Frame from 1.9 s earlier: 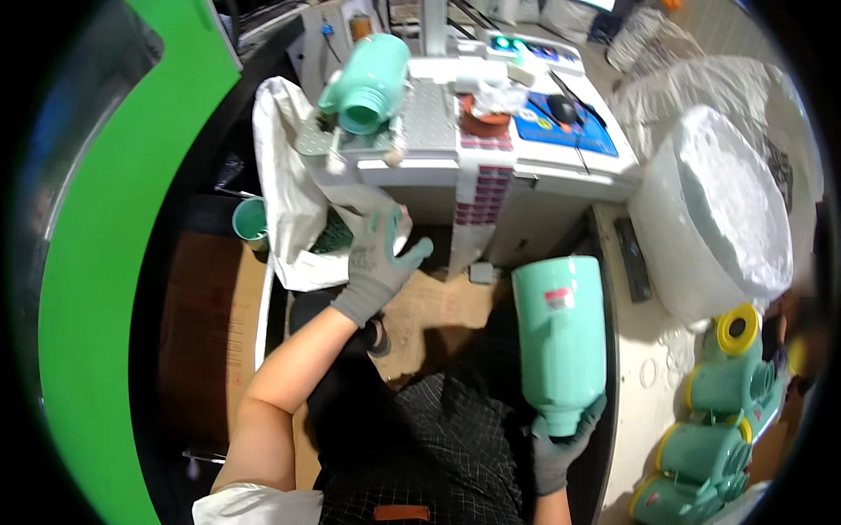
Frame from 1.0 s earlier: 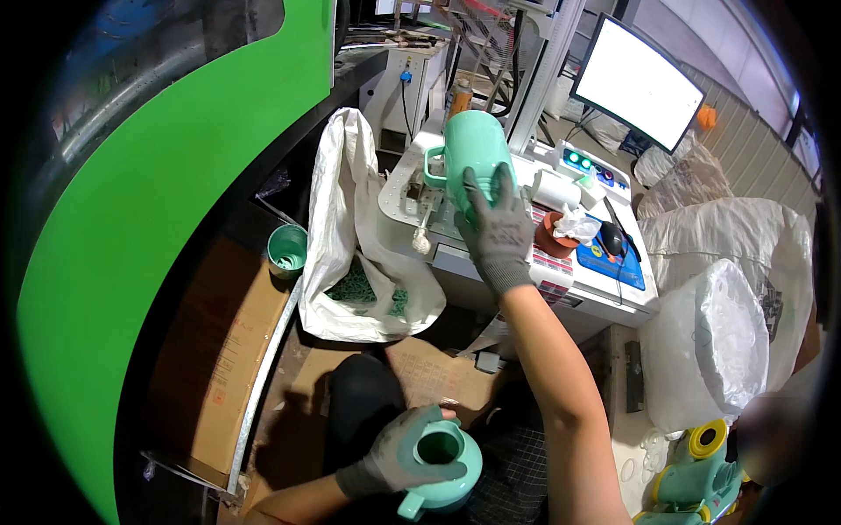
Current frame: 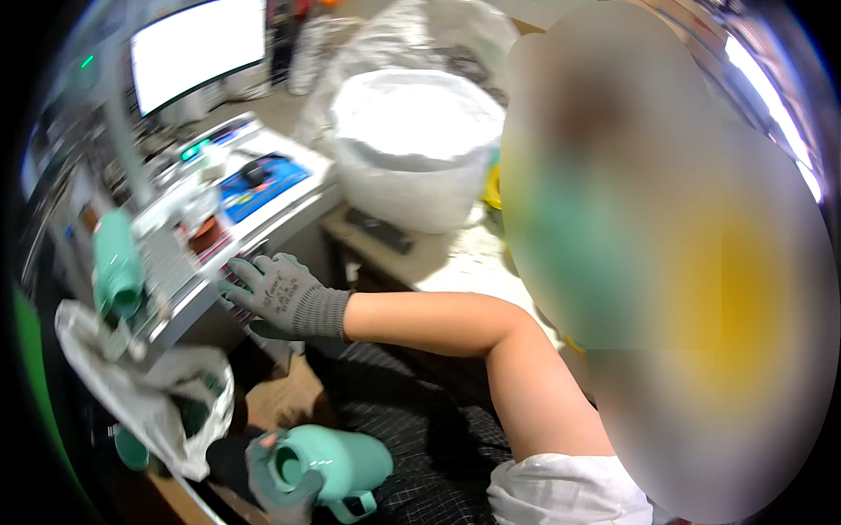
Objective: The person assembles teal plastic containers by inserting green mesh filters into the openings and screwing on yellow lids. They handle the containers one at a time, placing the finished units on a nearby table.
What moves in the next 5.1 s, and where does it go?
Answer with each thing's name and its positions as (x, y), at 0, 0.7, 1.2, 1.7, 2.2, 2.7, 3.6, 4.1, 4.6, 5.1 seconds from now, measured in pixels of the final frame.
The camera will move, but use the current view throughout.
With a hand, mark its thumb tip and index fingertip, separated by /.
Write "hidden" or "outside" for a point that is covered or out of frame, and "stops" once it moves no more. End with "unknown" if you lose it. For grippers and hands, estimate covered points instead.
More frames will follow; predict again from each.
teal plastic jug: (335, 466) (352, 448) (338, 460) (340, 462) (347, 451) (308, 458) (318, 432) (352, 417) (546, 126) (521, 154)
yellow round lid: hidden hidden (738, 275) (660, 174) (714, 274) (518, 241) (338, 383) (373, 346) (528, 174) (514, 173)
left hand: (317, 471)/(275, 436) (290, 417)/(270, 380) (275, 433)/(257, 401) (296, 452)/(259, 409) (301, 436)/(267, 395) (257, 454)/(229, 434) (270, 469)/(282, 464) (284, 478)/(258, 457) (350, 437)/(327, 412) (384, 422)/(357, 401)
right hand: (260, 324)/(226, 284) (687, 299)/(700, 306) (712, 289)/(721, 277) (686, 168)/(690, 166) (726, 286)/(735, 284) (557, 215)/(541, 201) (399, 407)/(372, 365) (389, 351)/(375, 369) (552, 171)/(535, 163) (527, 172)/(526, 157)

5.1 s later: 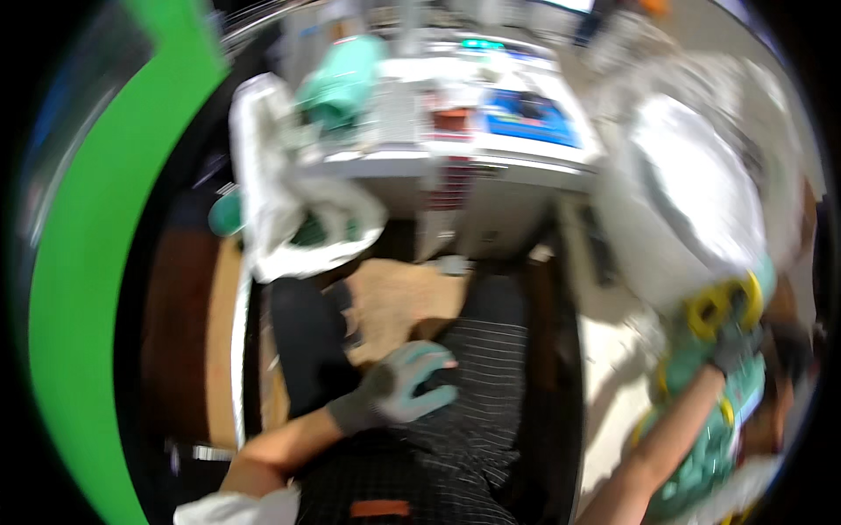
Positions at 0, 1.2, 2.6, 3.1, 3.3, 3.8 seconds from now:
teal plastic jug: (227, 213) (207, 300) (371, 403) (333, 388) (315, 384) (403, 383)
yellow round lid: (729, 304) hidden (758, 317) stops
green plastic mesh piece: hidden hidden hidden (429, 271) (359, 217) hidden
left hand: (448, 396)/(449, 363) (207, 292)/(204, 287) (465, 454)/(494, 380) (427, 442)/(430, 362) (423, 447)/(424, 364) (384, 405)/(397, 342)
right hand: (731, 306)/(741, 293) (520, 323)/(530, 306) (467, 443)/(476, 427) (420, 271)/(427, 231) (339, 215)/(363, 178) (574, 355)/(580, 350)

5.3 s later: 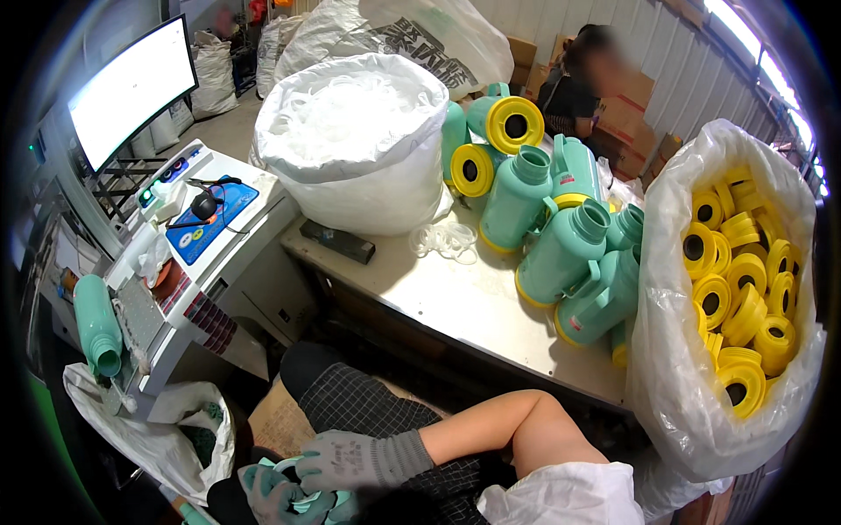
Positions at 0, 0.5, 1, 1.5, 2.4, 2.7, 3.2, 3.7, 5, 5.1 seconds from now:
teal plastic jug: (309, 496) (304, 500) (306, 496) (342, 484) (357, 471) (331, 463) (339, 359) stops
strip of red stickers: (210, 322) (210, 322) (210, 322) (210, 322) (210, 322) (210, 322) (210, 322) (204, 318) (189, 329) (189, 329)
red barcode sticker: hidden hidden hidden hidden hidden hidden hidden (207, 350) (304, 355) (308, 343)
left hand: (327, 493)/(301, 495) (286, 483)/(273, 468) (289, 492)/(275, 474) (301, 471)/(286, 443) (348, 487)/(321, 469) (266, 465)/(248, 450) (227, 348)/(207, 351) (213, 358)/(203, 351) (288, 381)/(282, 385) (273, 398)/(263, 400)
right hand: (338, 507)/(315, 486) (309, 512)/(295, 488) (316, 517)/(304, 492) (380, 504)/(362, 477) (386, 479)/(358, 434) (404, 445)/(378, 404) (403, 406)/(415, 340) (401, 405)/(406, 339) (397, 419)/(406, 355) (398, 414)/(411, 346)

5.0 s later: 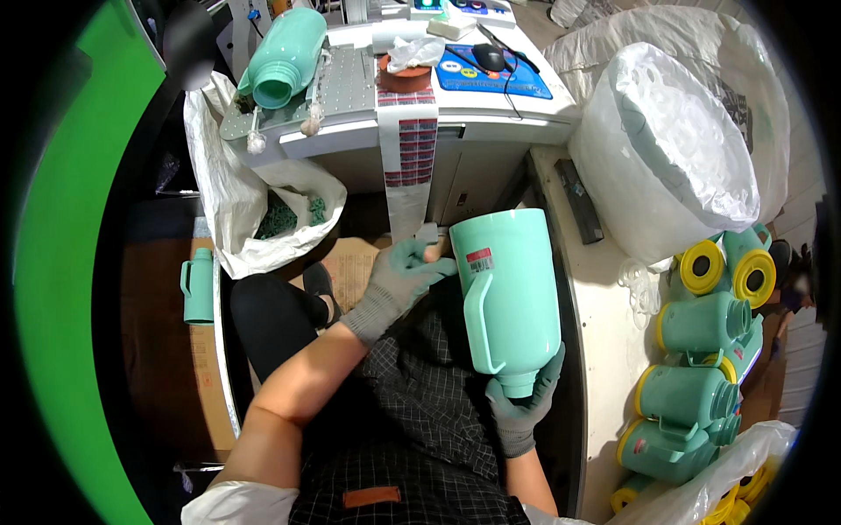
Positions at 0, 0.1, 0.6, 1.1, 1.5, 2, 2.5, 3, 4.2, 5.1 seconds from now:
teal plastic jug: (285, 56) (285, 56) (280, 53) (303, 367) (292, 364) (336, 382) (363, 379) (361, 378) (378, 341) (556, 307)
teal plastic jug: (509, 297) (514, 296) (525, 187) (297, 51) (297, 51) (291, 54) stops
yellow round lid: hidden hidden hidden hidden hidden hidden hidden hidden (475, 334) (642, 355)
red barcode sticker: (480, 260) (492, 255) (518, 122) hidden hidden hidden hidden hidden hidden hidden
left hand: (445, 266)/(433, 263) (411, 263)/(396, 253) (280, 98)/(306, 74) (330, 376)/(311, 310) (309, 367)/(286, 309) (291, 355)/(292, 297) (339, 338)/(339, 275) (329, 348)/(332, 286) (287, 319)/(310, 319) (338, 367)/(312, 294)
right hand: (487, 382)/(557, 350) (494, 380)/(562, 345) (544, 284)/(601, 250) (314, 116)/(306, 58) (291, 103)/(280, 65) (461, 232)/(464, 181) unknown

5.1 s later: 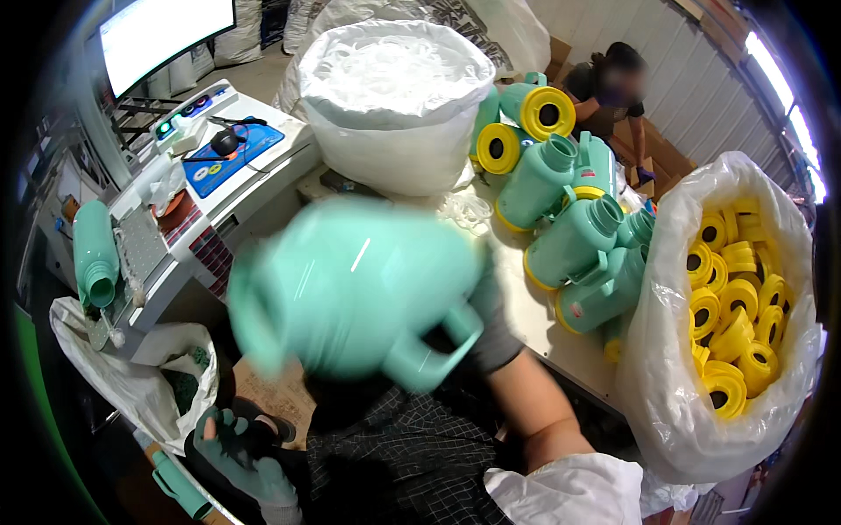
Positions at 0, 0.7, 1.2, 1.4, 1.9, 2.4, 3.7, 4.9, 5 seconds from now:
teal plastic jug: (361, 289) (624, 135) hidden hidden hidden hidden hidden hidden hidden
teal plastic jug: (180, 484) (180, 484) (180, 484) (180, 484) (186, 486) (174, 433) (312, 450) (298, 458) (302, 458)
yellow round lid: (473, 256) (629, 168) hidden hidden hidden hidden hidden hidden hidden
left hand: (262, 451)/(213, 417) (305, 426)/(286, 409) (246, 433)/(215, 429) (189, 464)/(186, 471) (201, 491)/(200, 494) (178, 504)/(174, 487) (404, 437)/(369, 377) (388, 437)/(336, 385) (366, 435)/(311, 399)
right hand: (493, 238)/(454, 229) (607, 98)/(613, 100) (515, 135)/(514, 116) (383, 274)/(379, 249) (337, 379)/(325, 366) (265, 426)/(242, 349) (403, 416)/(396, 409) (344, 335)/(319, 321) (348, 363)/(326, 350)

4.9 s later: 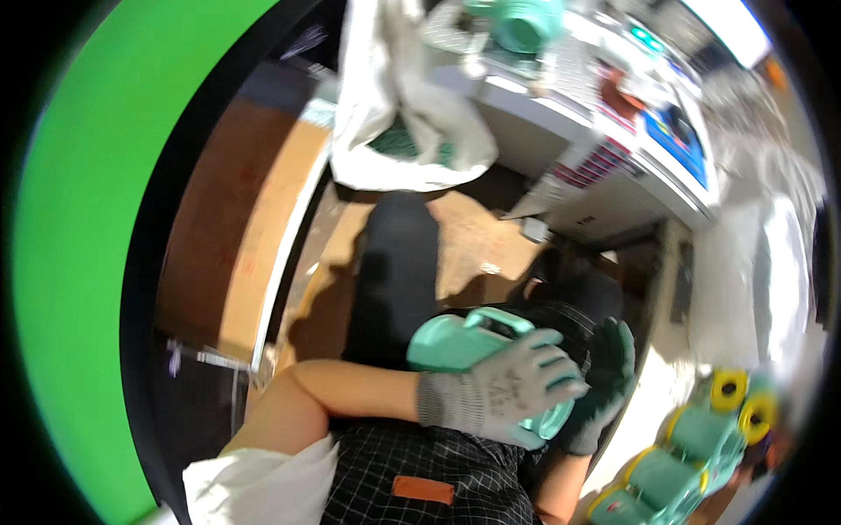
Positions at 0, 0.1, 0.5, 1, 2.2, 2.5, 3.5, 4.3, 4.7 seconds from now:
teal plastic jug: (473, 361) (470, 367) (496, 367) (499, 360) (530, 359) (550, 432) (537, 420) (447, 319) (486, 287)
yellow round lid: hidden hidden hidden hidden hidden hidden hidden (584, 342) (591, 357)
left hand: (542, 444)/(580, 381) (545, 431)/(574, 374) (371, 267)/(362, 257) (385, 248)/(381, 242) (506, 271)/(512, 199) (508, 419)/(546, 387) (514, 397)/(553, 361) (394, 269)/(410, 208) (378, 225)/(402, 217)
right hand: (615, 363)/(612, 326) (597, 380)/(587, 343) (607, 353)/(588, 336) (600, 354)/(585, 341) (568, 336)/(562, 312) (646, 378)/(667, 360) unknown

